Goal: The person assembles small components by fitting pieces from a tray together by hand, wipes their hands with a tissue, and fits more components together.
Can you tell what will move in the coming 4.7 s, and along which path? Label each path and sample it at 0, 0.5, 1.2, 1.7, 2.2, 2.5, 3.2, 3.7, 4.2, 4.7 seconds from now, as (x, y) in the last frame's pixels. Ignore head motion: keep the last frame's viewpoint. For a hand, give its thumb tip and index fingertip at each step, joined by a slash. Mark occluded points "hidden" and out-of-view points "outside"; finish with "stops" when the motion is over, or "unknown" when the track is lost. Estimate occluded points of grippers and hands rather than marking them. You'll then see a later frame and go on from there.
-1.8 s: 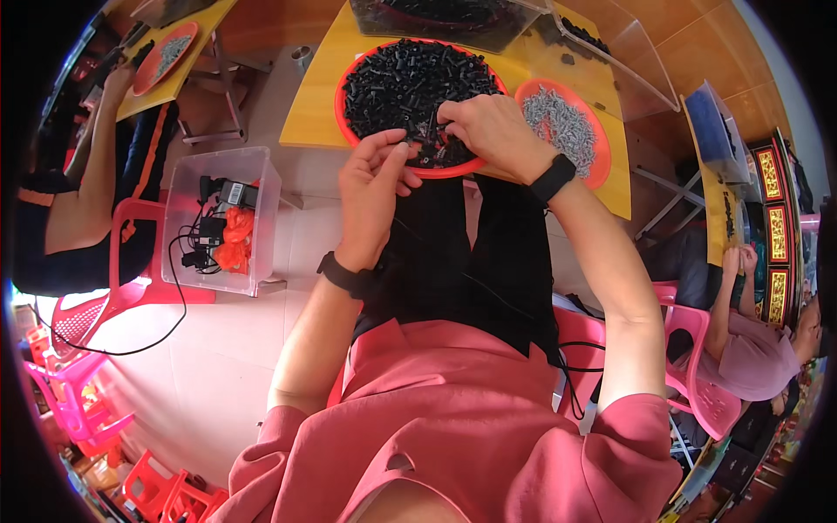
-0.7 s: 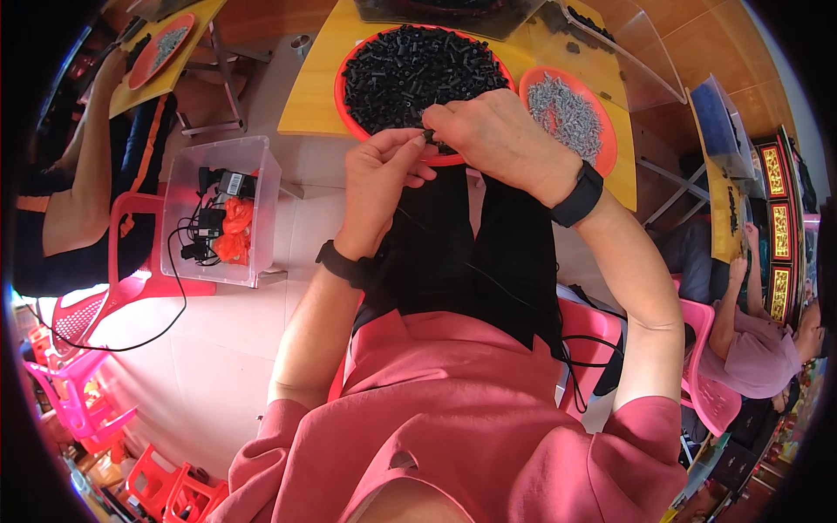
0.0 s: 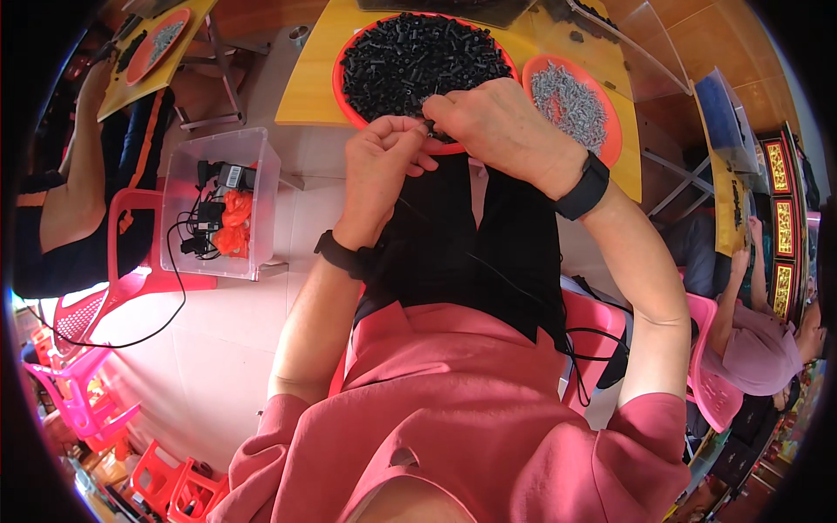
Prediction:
tiny metal insert: hidden hidden (436, 119) (439, 117) (472, 103) (523, 77) (528, 76) (519, 49) (543, 65) (462, 127)
left hand: (420, 128)/(424, 129) (411, 125)/(417, 128) (431, 130)/(431, 125) (436, 122)/(439, 124) (421, 97)/(421, 109) (456, 88)/(443, 73) (460, 86)/(449, 79) (466, 83)/(465, 73) (479, 80)/(468, 77) (417, 104)/(435, 108)
right hand: (447, 125)/(451, 116) (457, 114)/(459, 103) (440, 115)/(446, 141) (448, 119)/(452, 130) (484, 104)/(491, 106) (533, 80)/(534, 85) (539, 78)/(536, 83) (531, 53)/(527, 61) (554, 66)/(546, 75) (481, 131)/(487, 133)

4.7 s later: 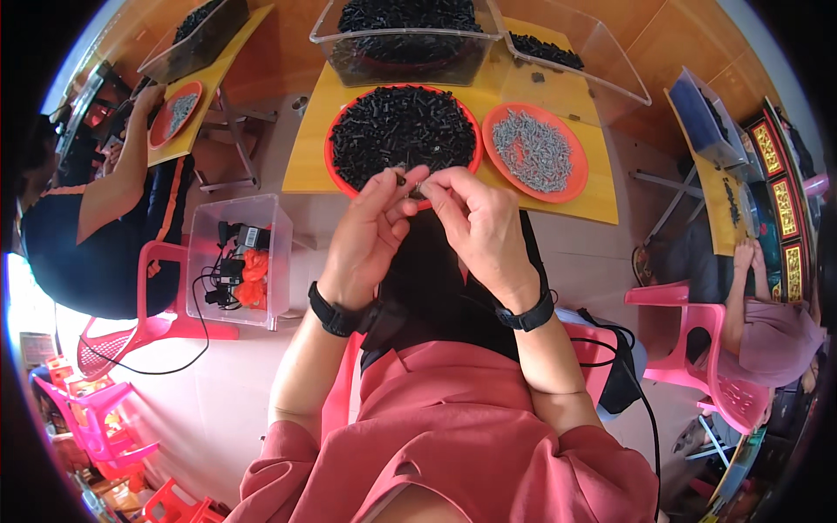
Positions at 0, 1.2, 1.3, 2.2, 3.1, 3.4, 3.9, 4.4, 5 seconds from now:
small black plastic housing: (400, 178) (393, 212) (393, 211) hidden (406, 211) (400, 218) (399, 222) stops
left hand: (385, 172)/(401, 173) (376, 208)/(393, 207) (374, 209)/(391, 207) (408, 226)/(421, 221) (393, 213)/(409, 210) (380, 209)/(393, 200) (381, 212)/(388, 204) (385, 218)/(388, 202) (390, 224)/(392, 213)
right hand: (432, 189)/(439, 189) (427, 197)/(410, 179) (424, 198)/(407, 179) (417, 232)/(376, 175) (421, 214)/(420, 203) (416, 228)/(421, 214) (410, 231)/(414, 218) (407, 230)/(408, 222) (413, 231)/(407, 242)

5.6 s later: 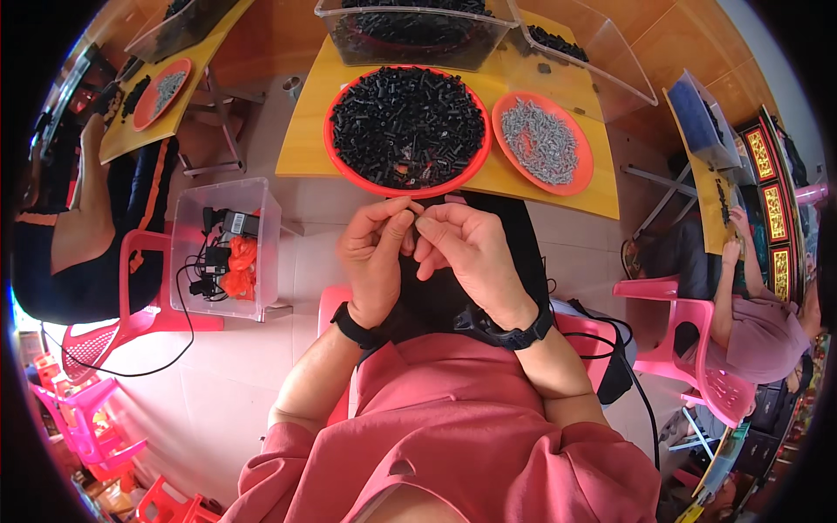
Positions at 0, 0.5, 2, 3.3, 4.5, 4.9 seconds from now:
left hand: (402, 216)/(404, 201) (396, 209)/(406, 194) (390, 204)/(402, 187) (410, 204)/(432, 224) (400, 199)/(439, 210) (400, 199)/(425, 206)
right hand: (426, 220)/(417, 231) (426, 219)/(417, 231) (419, 216)/(411, 224) (427, 228)/(446, 201) (532, 13)/(549, 8) (428, 156)/(439, 155)

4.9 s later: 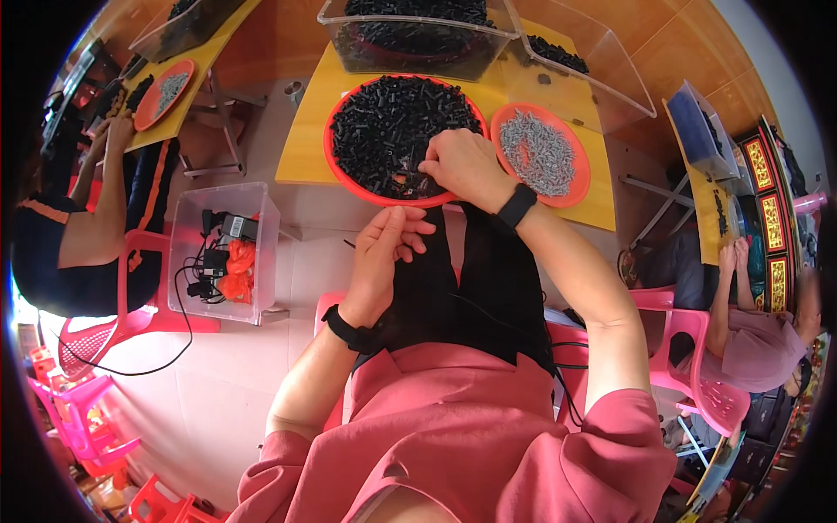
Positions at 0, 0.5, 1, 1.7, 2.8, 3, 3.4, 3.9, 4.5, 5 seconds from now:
small black plastic housing: hidden (409, 185) (379, 202) (380, 207) (395, 214) (399, 210) (413, 214) (417, 217) (422, 224) (411, 216)
left hand: (398, 209)/(422, 216) (391, 206)/(402, 194) (362, 200)/(375, 191) (365, 200)/(378, 193) (381, 209)/(389, 194) (385, 208)/(394, 193) (400, 214)/(403, 197) (405, 216)/(406, 205) (411, 218)/(416, 208) (395, 212)/(409, 209)
right hand: (426, 167)/(438, 165) (422, 179)/(423, 176) (409, 184)/(409, 181) (420, 187)/(415, 186) (408, 223)/(413, 220) (412, 216)/(418, 214) (429, 214)/(435, 209) (433, 222)/(441, 215) (432, 234)/(433, 221) (422, 218)/(424, 210)

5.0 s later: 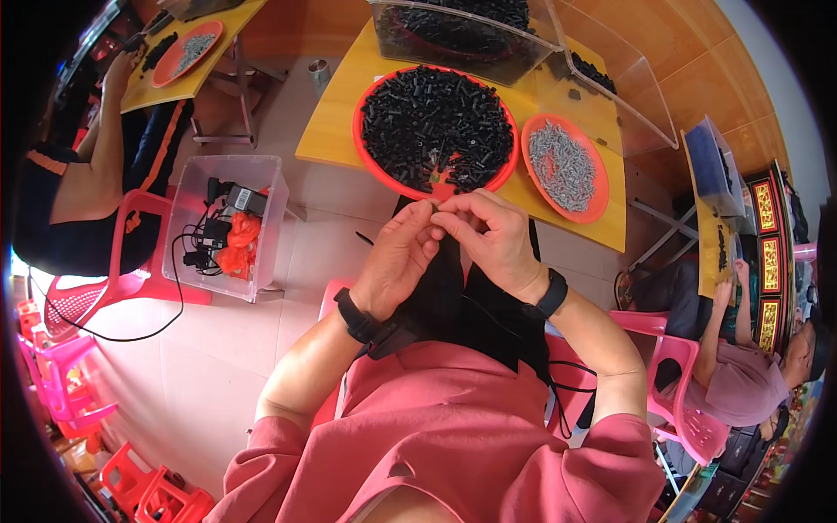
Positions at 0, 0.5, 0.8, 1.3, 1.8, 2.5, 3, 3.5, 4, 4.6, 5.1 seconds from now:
small black plastic housing: (435, 211) (427, 206) (427, 204) (423, 200) (431, 206) (425, 210) (450, 216) (455, 230) (457, 230) hidden hidden
left hand: (419, 205)/(433, 203) (411, 197)/(424, 198) (409, 195)/(425, 196) (407, 194)/(422, 193) (415, 198)/(431, 190) (417, 204)/(431, 201) (429, 208)/(450, 214) (444, 217)/(460, 231) (431, 208)/(463, 231) (427, 204)/(461, 228) (427, 204)/(455, 222)
right hand: (448, 214)/(451, 207) (456, 143)/(453, 139) (461, 149)/(461, 144) (460, 155)/(458, 152) (451, 218)/(447, 188) (438, 216)/(450, 186) (446, 234)/(453, 205) (453, 242)/(475, 220) (454, 247)/(472, 235) (557, 78)/(563, 75) (477, 152)/(476, 148)

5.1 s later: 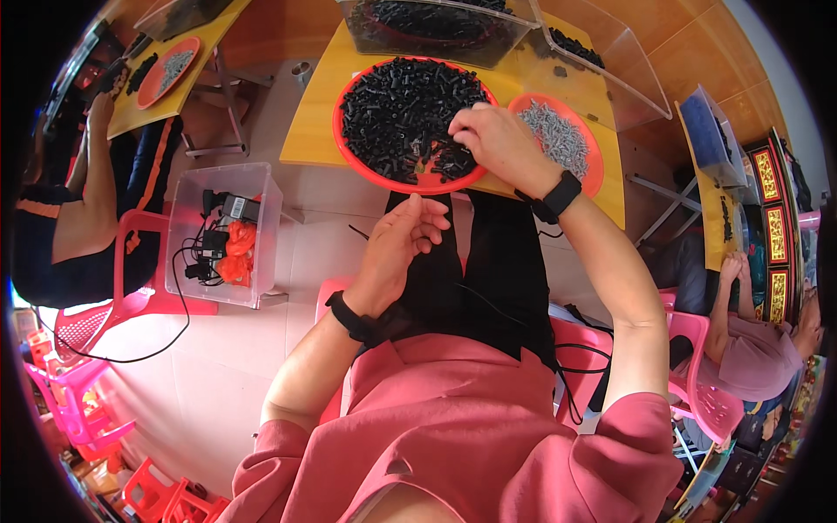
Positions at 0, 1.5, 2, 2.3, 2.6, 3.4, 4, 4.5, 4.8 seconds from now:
left hand: (413, 195)/(444, 212) (401, 190)/(410, 175) (393, 187)/(408, 175) stops
right hand: (462, 138)/(460, 134) (424, 196)/(429, 190) (762, 444)/(713, 468) (755, 397)/(700, 433) (741, 398)/(677, 433) (744, 263)/(673, 293) (442, 151)/(447, 151) (434, 153)/(440, 154) (423, 195)/(419, 190)

